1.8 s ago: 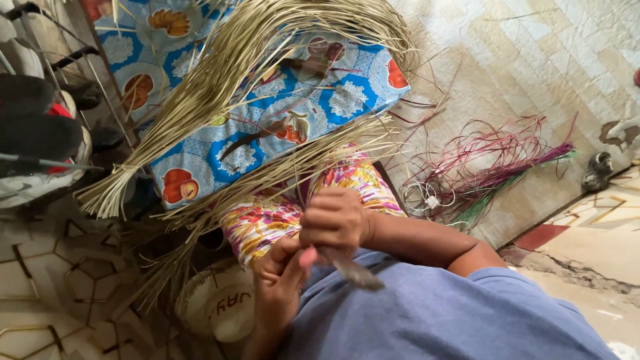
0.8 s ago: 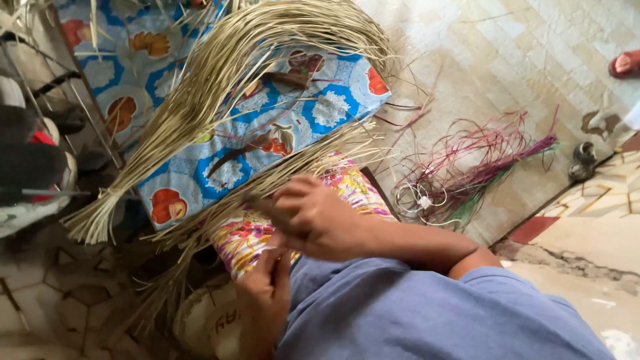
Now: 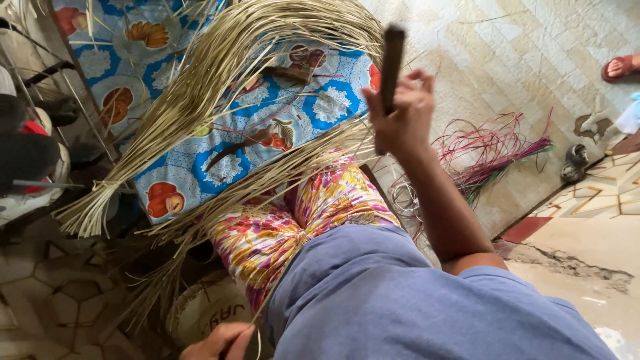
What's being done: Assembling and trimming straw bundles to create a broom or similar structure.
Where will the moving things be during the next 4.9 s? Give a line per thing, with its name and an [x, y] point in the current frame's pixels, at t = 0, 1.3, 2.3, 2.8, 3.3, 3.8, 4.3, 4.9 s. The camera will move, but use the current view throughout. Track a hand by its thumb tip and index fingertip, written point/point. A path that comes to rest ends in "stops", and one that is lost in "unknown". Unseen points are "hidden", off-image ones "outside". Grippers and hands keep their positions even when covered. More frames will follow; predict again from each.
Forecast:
dark flat scraper stick: [388, 88] [275, 265] [467, 238] [321, 201] [371, 111] [381, 242] [388, 158] [382, 140]
single pale straw strip: [300, 245] [170, 215] [338, 222] [301, 219] [320, 219] [287, 241] [326, 220] [308, 211]
left hand: [249, 328]/[254, 326] [260, 274]/[258, 244] [310, 227]/[312, 228] [309, 229]/[304, 232] [292, 277]/[293, 288] [283, 254]/[288, 261] [312, 260]/[308, 282] [274, 250]/[274, 251]
right hand: [364, 87]/[374, 109] [287, 238]/[271, 247] [443, 227]/[418, 168] [296, 215]/[318, 218] [350, 105]/[368, 121] [340, 241]/[314, 207] [354, 146]/[344, 169] [367, 128]/[356, 132]

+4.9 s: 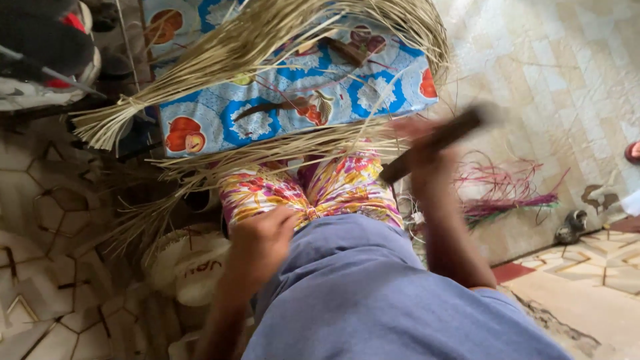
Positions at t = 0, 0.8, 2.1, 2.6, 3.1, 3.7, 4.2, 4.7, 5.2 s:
dark flat scraper stick: [436, 143] [422, 106] [370, 134] [397, 122] [412, 141] [401, 313] [419, 152] [516, 88] [348, 188]
single pale straw strip: [340, 190] [317, 199] [341, 219] [293, 234] [196, 191] [327, 179] [356, 239] [319, 160] [362, 146]
left hand: [294, 218]/[293, 219] [250, 246]/[251, 248] [327, 272]/[315, 284] unknown
right hand: [426, 126]/[413, 127] [403, 93]/[410, 117] [356, 126]/[364, 151] [383, 110]/[394, 138] [387, 139]/[372, 132] [370, 333]/[330, 271] [385, 141]/[373, 149] [510, 66]/[482, 72] [321, 194]/[350, 210]

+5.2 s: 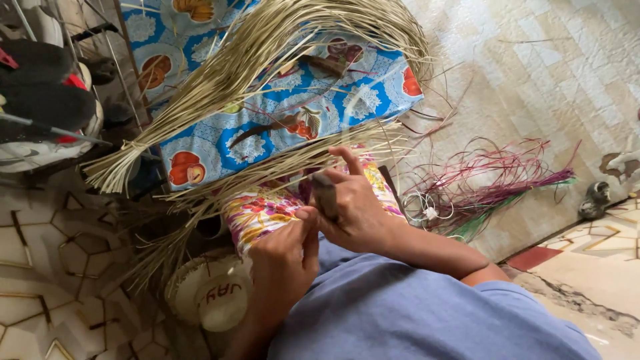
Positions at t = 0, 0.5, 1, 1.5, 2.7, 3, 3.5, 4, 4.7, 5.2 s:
dark flat scraper stick: [326, 198] [376, 107] [320, 159] [309, 185] [388, 292] [392, 254] [455, 113] [322, 89] [314, 102] [314, 102]
single pale straw strip: [335, 155] [315, 245] [282, 197] [308, 219] [352, 251] [319, 225] [300, 245] [162, 191] [257, 171] [304, 218]
left hand: [313, 225]/[310, 234] [291, 291]/[295, 303] [284, 225]/[269, 210] [315, 224]/[313, 235] [312, 267]/[338, 259] [323, 258]/[335, 265] [244, 345]/[251, 342] [167, 268]/[179, 258] [244, 228]/[253, 221] [286, 253]/[295, 249]
right hand: [299, 207]/[332, 218] [355, 98]/[370, 112] [298, 166]/[316, 184] [283, 192]/[305, 202] [350, 312]/[302, 266] [333, 256]/[321, 231] [434, 100]/[412, 119] [313, 102]/[342, 115] [293, 161]/[297, 163] [281, 249]/[284, 260]

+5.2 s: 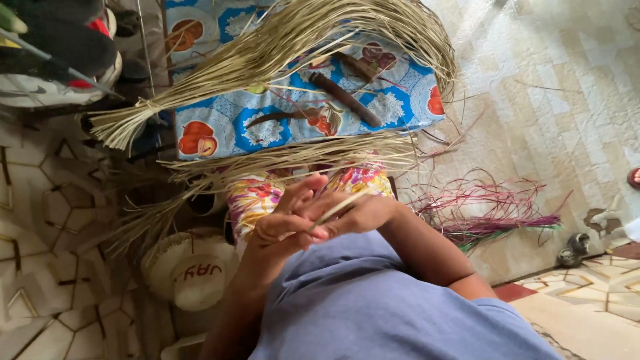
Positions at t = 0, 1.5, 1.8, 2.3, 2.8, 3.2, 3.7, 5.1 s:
single pale straw strip: [338, 208] [295, 200] [258, 184] [242, 163] [270, 166] [266, 167] [288, 177] [266, 183]
left hand: [313, 239]/[323, 237] [264, 177]/[271, 199] [160, 176]/[173, 182] [292, 173]/[295, 180] [289, 170]/[292, 174] [268, 168]/[271, 170] [281, 169]/[284, 173] [131, 186]/[134, 187]
right hand: [312, 234]/[308, 246] [321, 218]/[326, 220] [390, 200]/[402, 203] [306, 191]/[308, 196] [306, 181]/[303, 171] [319, 213]/[309, 174] [325, 216]/[313, 185] [422, 176]/[416, 174]

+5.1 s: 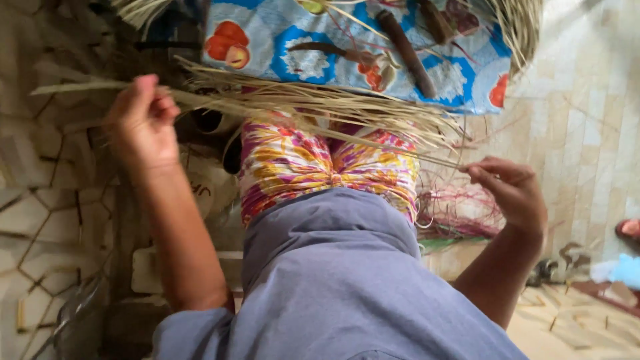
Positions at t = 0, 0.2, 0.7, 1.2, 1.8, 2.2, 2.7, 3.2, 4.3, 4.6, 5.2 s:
single pale straw strip: [300, 126] [296, 132] [316, 132] [327, 123] hidden hidden hidden hidden hidden hidden hidden
single pale straw strip: hidden hidden hidden hidden hidden hidden outside outside [353, 97] [313, 82] [357, 105]
left hand: [147, 79]/[150, 82] [125, 93]/[126, 94] [142, 99]/[145, 104] [152, 110]/[139, 100] [171, 117]/[170, 108] [180, 117]/[180, 110] [202, 123]/[204, 117] [200, 124]/[201, 117] [244, 120]/[245, 126] [143, 82]/[144, 71] [323, 141]/[324, 152]
right hand: [470, 173]/[464, 169] [469, 166]/[467, 172] [480, 157]/[481, 153] [475, 147]/[482, 140] [483, 107]/[483, 109] [520, 67]/[531, 31] outside outside/[443, 6] [468, 80]/[463, 83] [450, 82]/[439, 82] [404, 74]/[394, 80]

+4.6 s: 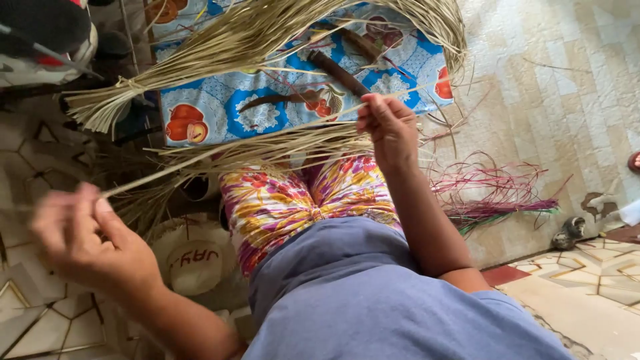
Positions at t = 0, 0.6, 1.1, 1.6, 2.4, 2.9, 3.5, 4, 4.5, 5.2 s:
single pale straw strip: [245, 142] [298, 145] [292, 99] [354, 112] [306, 151] [266, 105] [208, 37] hidden hidden hidden
left hand: [90, 194]/[90, 185] [276, 187]/[282, 196] [267, 179]/[275, 175] [291, 187]/[299, 191] [184, 218]/[189, 222] [68, 228]/[78, 245] [181, 102]/[182, 78] [123, 102]/[127, 101] [96, 100]/[109, 108] [103, 87]/[116, 99]
right hand: [374, 100]/[366, 102] [332, 105]/[327, 112] [340, 96]/[345, 78] [285, 183]/[282, 171] [443, 74]/[443, 71] unknown

